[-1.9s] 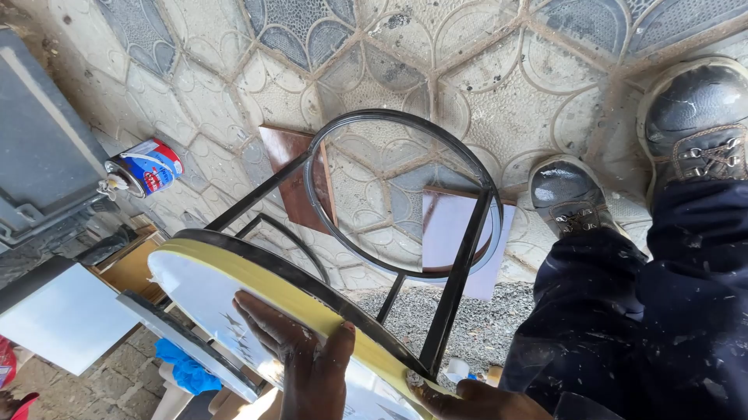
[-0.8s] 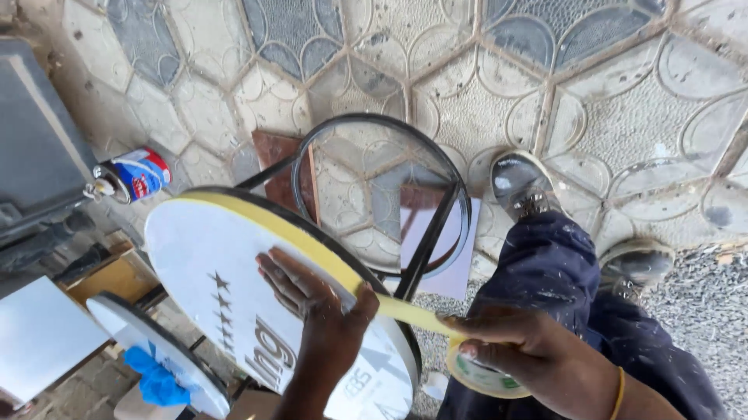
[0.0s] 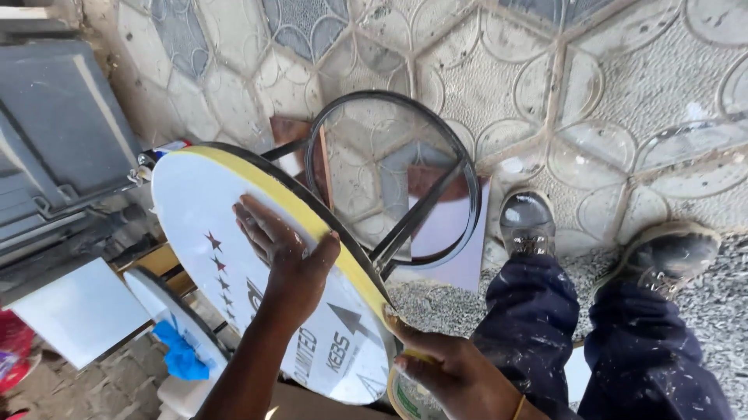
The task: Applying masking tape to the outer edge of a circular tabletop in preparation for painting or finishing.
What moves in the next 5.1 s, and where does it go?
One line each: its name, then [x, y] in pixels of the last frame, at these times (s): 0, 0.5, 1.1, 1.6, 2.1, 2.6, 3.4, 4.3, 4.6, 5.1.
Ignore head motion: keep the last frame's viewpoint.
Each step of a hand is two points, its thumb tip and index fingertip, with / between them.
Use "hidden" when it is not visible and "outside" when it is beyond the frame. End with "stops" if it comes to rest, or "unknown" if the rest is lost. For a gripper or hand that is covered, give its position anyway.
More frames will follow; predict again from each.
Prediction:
roll of yellow masking tape: [418, 391] [407, 392] [409, 389] [415, 389] [416, 385] [418, 378] [412, 373] [418, 393] [416, 400] outside
left hand: [335, 241]/[243, 203] [335, 238]/[243, 199] [333, 243]/[246, 199] [349, 248]/[244, 200] [323, 223]/[250, 196] [336, 238]/[250, 197] [347, 240]/[252, 198] [383, 296]/[302, 248] [383, 301]/[353, 268] [346, 302]/[378, 295]
right hand: [398, 360]/[390, 315] [391, 371]/[384, 318] [390, 370]/[379, 318] [398, 374]/[388, 316] [401, 376]/[391, 317] [399, 380]/[391, 320] [393, 380]/[377, 322] [421, 384]/[418, 342] [417, 393]/[408, 348] [405, 404]/[397, 357]

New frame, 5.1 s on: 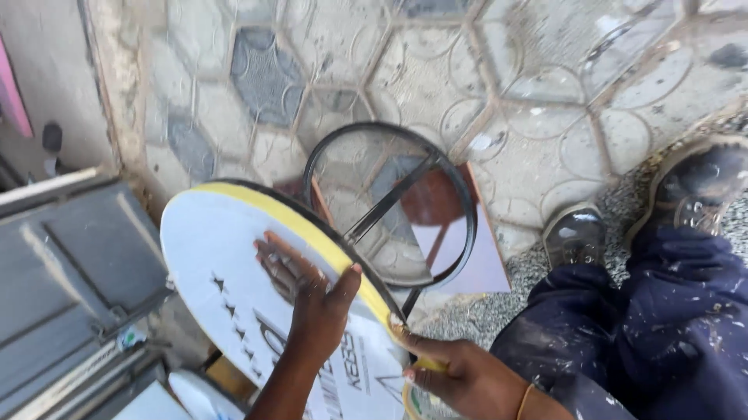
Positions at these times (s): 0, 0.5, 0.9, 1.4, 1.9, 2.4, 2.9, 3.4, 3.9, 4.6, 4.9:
roll of yellow masking tape: [424, 392] [434, 397] [439, 395] [473, 380] [435, 396] [435, 400] [433, 398] [453, 401] outside outside outside
left hand: [333, 291]/[356, 270] [382, 293]/[291, 252] [359, 270]/[283, 238] [354, 261]/[276, 238] [356, 261]/[279, 237] [359, 262]/[282, 235] [361, 261]/[282, 235] [366, 335]/[391, 317] [400, 314]/[317, 268] [397, 315]/[314, 267] [400, 319]/[322, 268]
right hand: [407, 370]/[393, 330] [410, 371]/[392, 323] [413, 375]/[393, 325] [450, 357]/[422, 317] [416, 379]/[399, 333] [417, 388]/[397, 331] [417, 393]/[395, 334] [441, 393]/[413, 334] [461, 414]/[440, 373] outside/[408, 380] [427, 419]/[404, 374]

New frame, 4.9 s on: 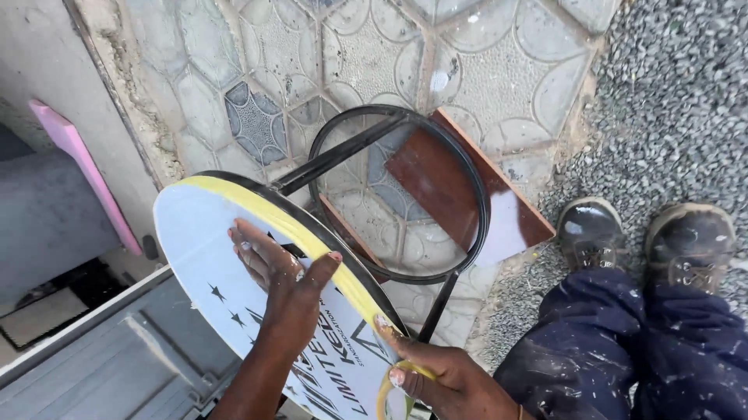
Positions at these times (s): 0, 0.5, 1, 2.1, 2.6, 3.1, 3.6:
roll of yellow masking tape: [409, 396] [447, 407] [428, 407] [423, 399] [430, 404] [439, 408] [434, 419]
left hand: [335, 254]/[237, 222] [317, 251]/[234, 227] [316, 250]/[235, 226] [319, 253]/[236, 224] [369, 296]/[282, 253] [352, 334]/[370, 310] [355, 327]/[370, 306]
right hand: [395, 366]/[375, 326] [430, 372]/[403, 320] [411, 385]/[391, 339] [402, 400]/[382, 344] [409, 403]/[382, 340] [440, 405]/[416, 350] outside/[414, 378]

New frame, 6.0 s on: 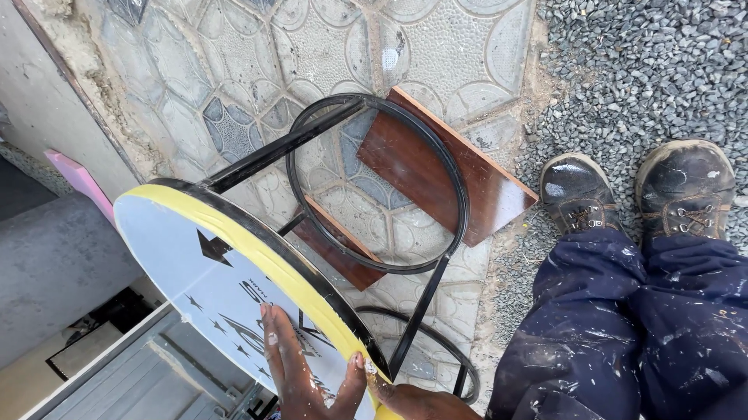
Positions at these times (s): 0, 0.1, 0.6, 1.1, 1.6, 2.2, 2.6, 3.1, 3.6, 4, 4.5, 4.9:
roll of yellow masking tape: hidden [390, 414] [391, 411] [419, 315] [410, 322] [406, 317] [384, 303] [399, 310] [412, 323] [403, 316] stops
left hand: [358, 356]/[276, 309] [358, 357]/[275, 309] [370, 362]/[280, 310] [370, 359]/[282, 314] [364, 359]/[280, 318] [359, 354]/[278, 318] [358, 350]/[278, 317] [347, 345]/[272, 315] [356, 355]/[274, 313] [360, 361]/[283, 315] stops

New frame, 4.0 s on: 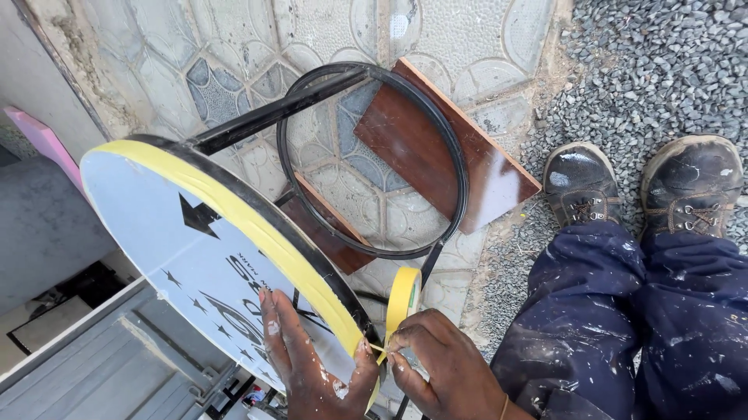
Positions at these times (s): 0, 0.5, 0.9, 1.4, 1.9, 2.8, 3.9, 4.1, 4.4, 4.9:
roll of yellow masking tape: [404, 301] [409, 303] [409, 303] [409, 303] [409, 303] [409, 303] [419, 410] [421, 370] [418, 403] outside
left hand: [360, 348]/[277, 295] [365, 354]/[283, 295] [362, 349]/[281, 297] [355, 355]/[272, 307] [339, 357]/[267, 311] [349, 362]/[266, 311] [340, 397]/[255, 323] [347, 381]/[260, 316] [344, 342]/[348, 323] [342, 357]/[319, 323]
right hand: [396, 358]/[393, 345] [492, 273]/[481, 285] [498, 267]/[483, 300] [475, 278]/[506, 306] [329, 305]/[336, 327] [444, 258]/[494, 298] [378, 394]/[390, 389] [402, 405]/[423, 357] outside/[405, 393] [400, 416]/outside

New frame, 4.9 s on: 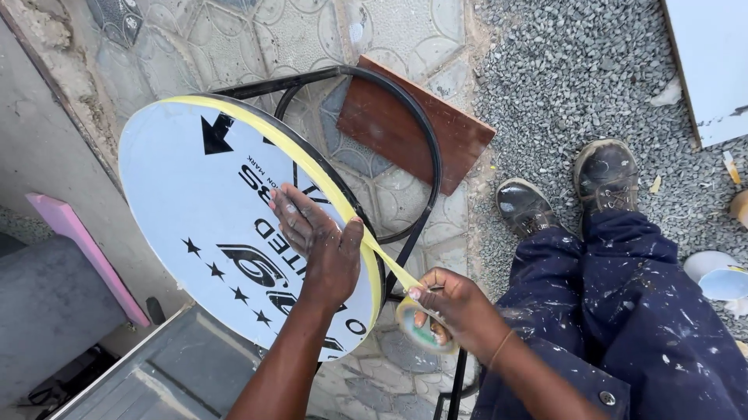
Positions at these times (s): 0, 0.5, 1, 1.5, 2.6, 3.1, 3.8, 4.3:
roll of yellow masking tape: [428, 324] [405, 341] [401, 343] [405, 338] [410, 332] [393, 340] [418, 371] [558, 366]
left hand: [351, 223]/[331, 218] [353, 223]/[357, 232] [356, 224]/[351, 212] [373, 251]/[338, 223] [389, 251]/[306, 200] [395, 280]/[310, 218] [395, 290]/[323, 226] [359, 301]/[345, 269]
right hand: [411, 292]/[418, 297] [388, 290]/[394, 304] [380, 290]/[392, 308] [381, 285]/[389, 303] [386, 282]/[391, 297] [391, 291]/[384, 293] [423, 334]/[407, 335] [565, 353]/[550, 345]

